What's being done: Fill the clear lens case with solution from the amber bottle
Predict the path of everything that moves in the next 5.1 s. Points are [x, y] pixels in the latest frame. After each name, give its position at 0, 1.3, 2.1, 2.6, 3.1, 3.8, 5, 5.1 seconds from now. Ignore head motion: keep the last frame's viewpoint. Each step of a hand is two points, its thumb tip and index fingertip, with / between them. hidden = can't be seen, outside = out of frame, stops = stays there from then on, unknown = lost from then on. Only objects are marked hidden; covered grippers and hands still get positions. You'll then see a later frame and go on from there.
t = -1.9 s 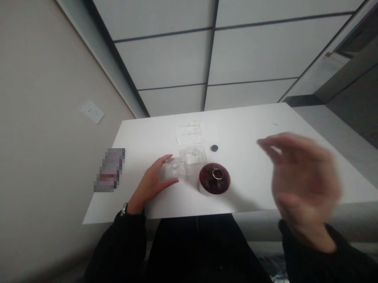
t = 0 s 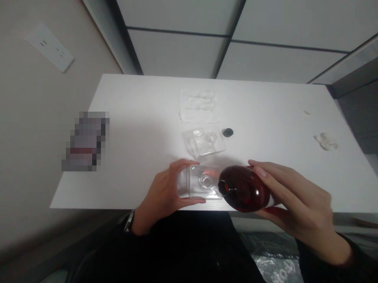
right hand: [245, 196]/[257, 168] [253, 192]/[252, 169] [252, 188]/[250, 165] [255, 192]/[246, 164] [260, 188]/[248, 166] [262, 188]/[258, 167] [269, 181]/[251, 168] [269, 181]/[252, 169]

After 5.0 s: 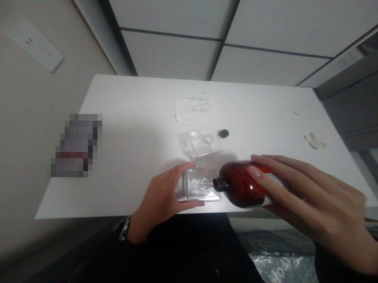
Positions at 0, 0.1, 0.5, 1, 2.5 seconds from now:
right hand: [266, 181]/[250, 169] [266, 181]/[250, 169] [273, 180]/[255, 168] [273, 179]/[254, 168] [278, 181]/[255, 172]

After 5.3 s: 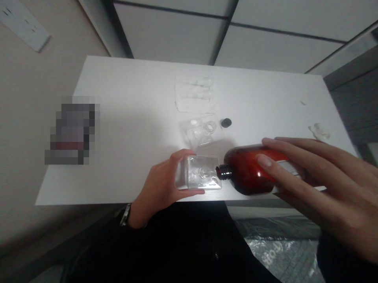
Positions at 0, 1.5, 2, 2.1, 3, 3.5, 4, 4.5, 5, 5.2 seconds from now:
amber bottle: hidden [279, 166] [272, 167] [269, 170] [260, 166] [258, 165] [259, 164] [261, 164] stops
clear square container: [201, 172] [180, 135] [183, 153] [185, 162] [187, 168] stops
clear square container: [202, 131] [205, 132] [208, 151] [211, 161] [213, 166] stops
left hand: [200, 191]/[192, 154] [193, 149]/[183, 110] [193, 165]/[195, 132] [192, 173]/[196, 141] [195, 180]/[198, 150] [196, 180]/[197, 150] [197, 179]/[198, 150] [197, 180]/[198, 150] [193, 178]/[196, 150] [193, 178]/[196, 150]

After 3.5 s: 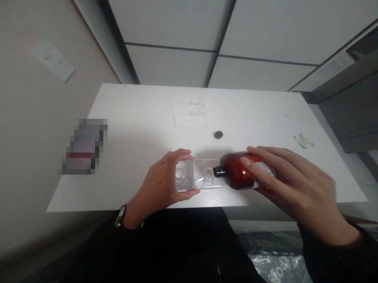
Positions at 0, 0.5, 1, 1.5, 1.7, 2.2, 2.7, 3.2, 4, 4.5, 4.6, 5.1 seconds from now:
amber bottle: [245, 171] [245, 170] [246, 169] [247, 169] [247, 169] [249, 169] [250, 168] [252, 167] [254, 166] stops
right hand: [259, 169]/[240, 160] [258, 168]/[239, 159] [258, 169]/[239, 159] [262, 167]/[239, 160] [263, 166]/[240, 160] [265, 165]/[238, 159] [268, 164]/[242, 157] [272, 165]/[241, 158] [276, 165]/[245, 157] stops

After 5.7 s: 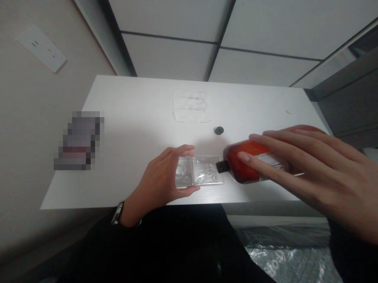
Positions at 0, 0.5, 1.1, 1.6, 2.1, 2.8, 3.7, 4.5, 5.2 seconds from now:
amber bottle: [258, 160] [258, 160] [257, 159] [255, 159] [255, 158] [254, 158] [244, 159] [248, 163] [227, 142]
clear square container: [184, 171] [184, 172] [185, 172] [185, 172] [185, 172] [185, 172] [185, 172] [182, 166] [177, 146]
clear square container: [208, 170] [208, 170] [208, 170] [208, 171] [208, 171] [208, 170] [204, 171] [205, 166] [200, 148]
left hand: [192, 181]/[194, 155] [192, 182]/[195, 155] [193, 183]/[194, 154] [194, 183]/[195, 154] [194, 184]/[195, 153] [195, 184]/[195, 152] [195, 184]/[195, 150] [191, 179]/[190, 150] [188, 159]/[184, 127]
right hand: [282, 162]/[245, 156] [284, 162]/[247, 157] [284, 162]/[246, 157] [292, 160]/[244, 161] unknown

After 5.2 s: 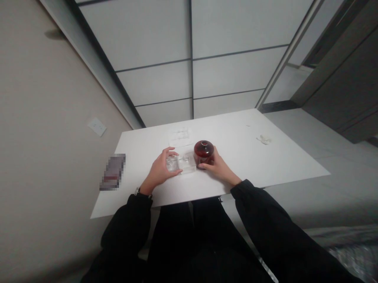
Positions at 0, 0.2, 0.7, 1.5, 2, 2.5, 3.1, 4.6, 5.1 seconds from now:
black bottle cap: hidden hidden hidden [207, 131] [202, 142] stops
small translucent pump nozzle: hidden hidden hidden hidden hidden hidden hidden [167, 114] [156, 143]
left hand: [181, 170]/[175, 150] [179, 167]/[172, 147] [178, 169]/[168, 145] [159, 136]/[156, 133] [159, 136]/[156, 134] [160, 137]/[157, 134] [161, 138]/[158, 134] [170, 119]/[167, 115] [159, 145]/[161, 142]
right hand: [197, 166]/[202, 145] [197, 162]/[202, 142] [202, 151]/[196, 144] [207, 131]/[208, 125] [199, 144]/[200, 138] [196, 147]/[199, 139] [197, 146]/[198, 138] [220, 122]/[210, 127] [212, 120]/[210, 126]

